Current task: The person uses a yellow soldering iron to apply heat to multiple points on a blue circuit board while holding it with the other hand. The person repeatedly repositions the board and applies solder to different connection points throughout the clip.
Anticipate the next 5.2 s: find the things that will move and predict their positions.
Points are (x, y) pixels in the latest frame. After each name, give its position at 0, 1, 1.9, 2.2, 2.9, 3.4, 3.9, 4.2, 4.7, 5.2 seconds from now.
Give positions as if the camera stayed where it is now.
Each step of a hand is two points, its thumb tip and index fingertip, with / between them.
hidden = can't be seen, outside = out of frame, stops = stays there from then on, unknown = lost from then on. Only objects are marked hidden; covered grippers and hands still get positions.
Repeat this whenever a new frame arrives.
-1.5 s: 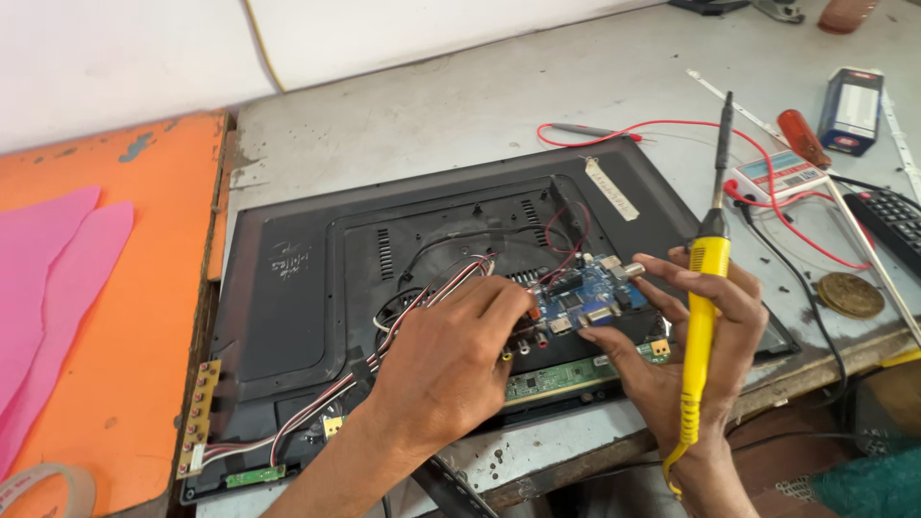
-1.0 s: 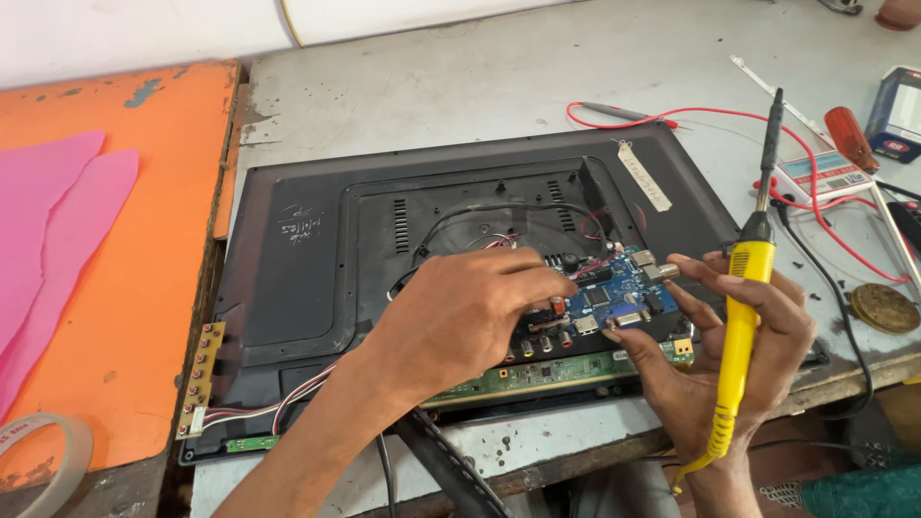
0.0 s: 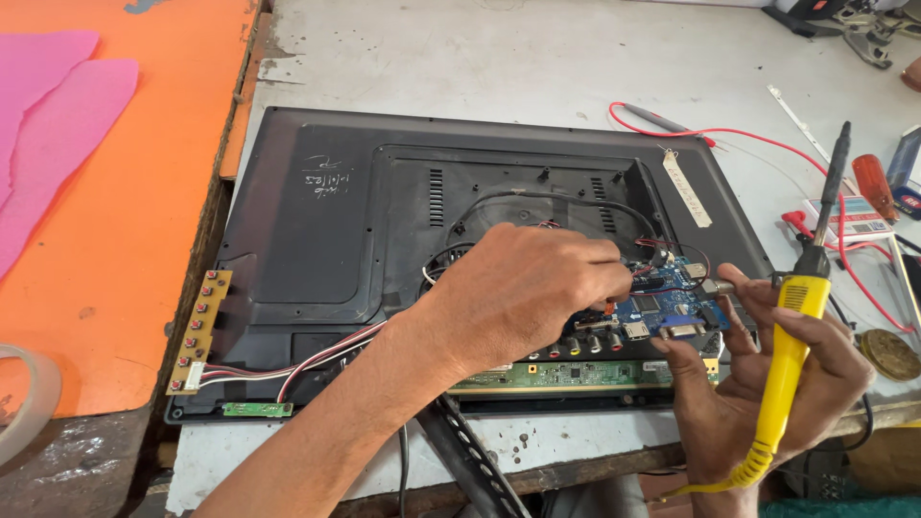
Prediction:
left hand: (589, 286)/(598, 296) (586, 294)/(599, 304) (585, 292)/(597, 308) (581, 289)/(600, 312) (577, 302)/(595, 312) (585, 306)/(599, 311) (568, 298)/(615, 289) (599, 389)/(603, 300) (573, 364)/(596, 305) (574, 358)/(602, 316)

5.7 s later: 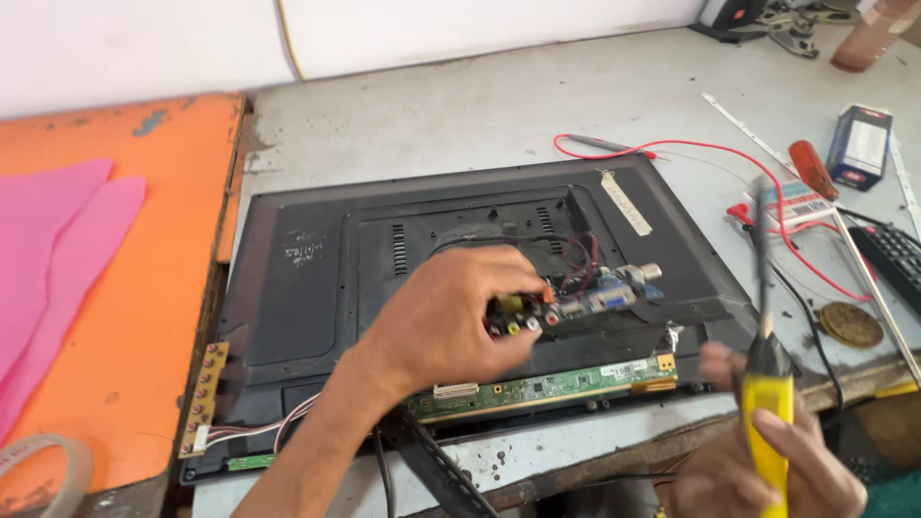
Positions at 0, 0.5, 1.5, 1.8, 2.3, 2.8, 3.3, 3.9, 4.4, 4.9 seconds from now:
yellow soldering iron: (767, 400) (684, 434) (679, 418) (679, 417) (677, 417) (674, 416) (676, 415) (690, 430) (671, 449) (673, 452)
blue circuit board: (558, 298) (564, 277) (562, 274) (562, 275) (562, 274) (562, 274) (562, 273) (575, 291) (571, 294) (548, 285)
left hand: (526, 337)/(538, 300) (536, 292)/(546, 275) (535, 293)/(542, 273) (536, 292)/(542, 272) (535, 290)/(542, 269) (534, 290)/(540, 271) (534, 289)/(539, 268) (546, 325)/(555, 295) (538, 347)/(547, 289) (508, 341)/(524, 287)
right hand: (755, 417)/(759, 376) (726, 461)/(702, 412) (712, 451)/(685, 389) (712, 452)/(685, 398) (712, 449)/(686, 393) (708, 447)/(684, 399) (708, 447)/(685, 398) (720, 450)/(703, 409) (672, 447)/(656, 434) (662, 464)/(663, 459)

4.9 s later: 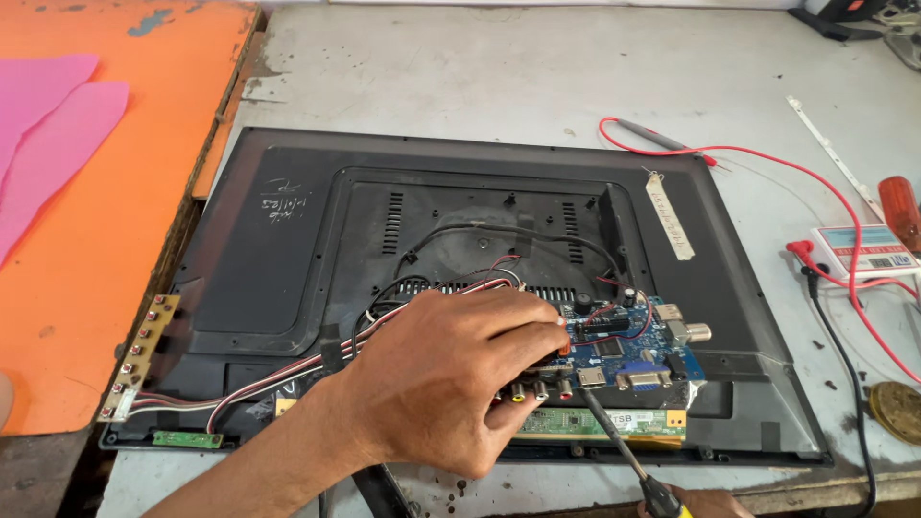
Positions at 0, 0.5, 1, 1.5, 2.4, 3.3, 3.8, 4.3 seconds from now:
yellow soldering iron: (662, 498) (672, 497) (676, 495) (678, 494) (677, 497) (661, 510) (704, 511) (692, 502)
blue circuit board: (584, 350) (573, 354) (567, 355) (564, 356) (569, 357) (568, 342) (573, 315) (572, 307)
small orange electronic component: (564, 347) (556, 349) (553, 347) (552, 348) (555, 352) (552, 330) hidden hidden
left hand: (520, 407)/(554, 347) (510, 407)/(547, 354) (502, 397)/(535, 361) (502, 395)/(532, 370) (506, 398)/(536, 373) (521, 369)/(542, 337) (537, 330)/(554, 302) (541, 325)/(549, 293)
right hand: (648, 509)/(649, 500) (648, 509)/(653, 494) (654, 506)/(665, 498) (656, 508)/(664, 500) (652, 509)/(661, 491) outside/(653, 490) outside/(718, 496) outside/(700, 478)

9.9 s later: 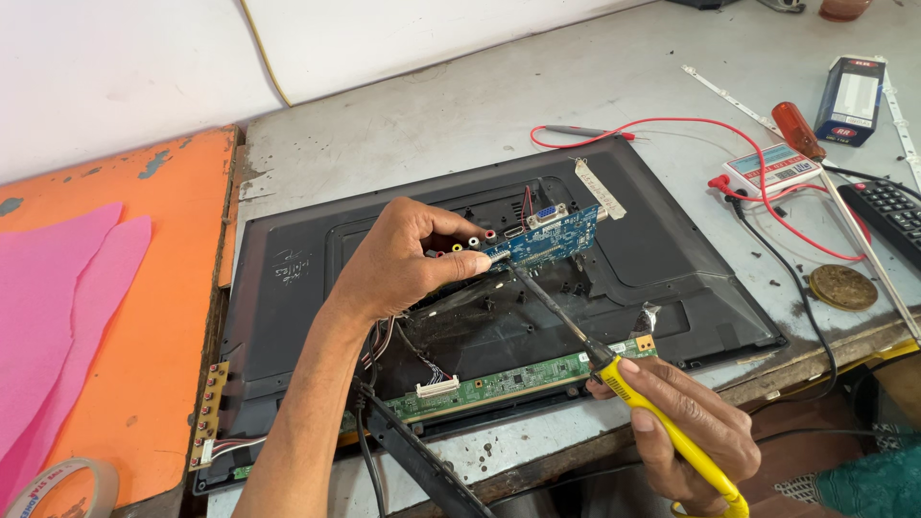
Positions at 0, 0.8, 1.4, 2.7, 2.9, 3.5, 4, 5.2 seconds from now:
left hand: (485, 267)/(488, 248) (485, 268)/(489, 251) (486, 266)/(487, 250) (494, 241)/(499, 245) (499, 244)/(503, 248) (500, 248)/(506, 250) (496, 248)/(504, 253) (483, 249)/(502, 242)

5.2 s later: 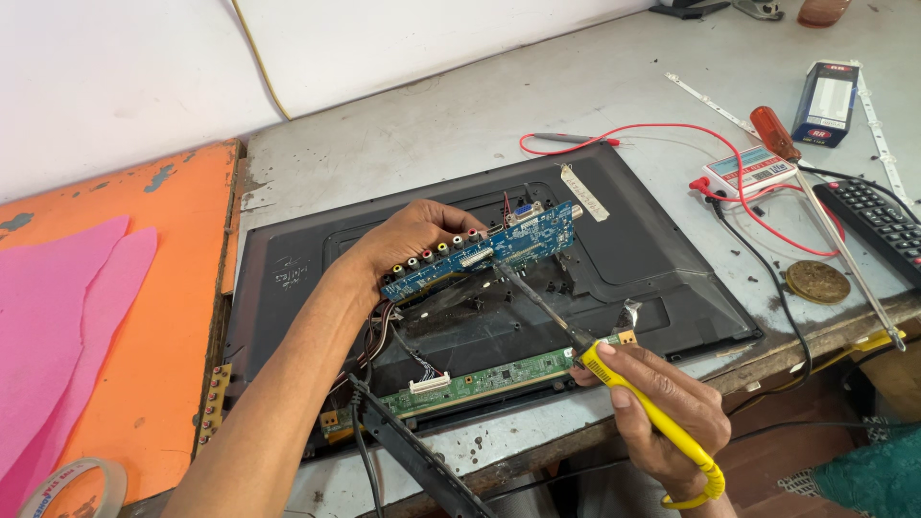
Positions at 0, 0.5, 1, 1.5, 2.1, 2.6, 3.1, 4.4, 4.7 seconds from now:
yellow soldering iron: (604, 366) (604, 363) (605, 363) (603, 363) (599, 362) (603, 356) (609, 343) (613, 334) (626, 340)
blue circuit board: (482, 255) (484, 249) (479, 254) (479, 253) (476, 252) (475, 251) (474, 246) (469, 238) (470, 239)
small orange electronic component: hidden hidden hidden hidden hidden hidden hidden (443, 199) (421, 201)
left hand: (470, 248)/(487, 240) (472, 250)/(481, 247) (485, 238)/(489, 249) (474, 252)/(487, 243) (474, 251)/(485, 245) (472, 253)/(485, 244) (473, 252)/(487, 242) (438, 190)/(448, 211) (414, 197)/(420, 200)
right hand: (618, 374)/(610, 338) (617, 371)/(612, 332) (618, 371)/(610, 334) (617, 373)/(609, 337) (613, 370)/(605, 336) (615, 367)/(604, 330) (626, 351)/(610, 314) (638, 350)/(618, 310) (655, 353)/(633, 313)

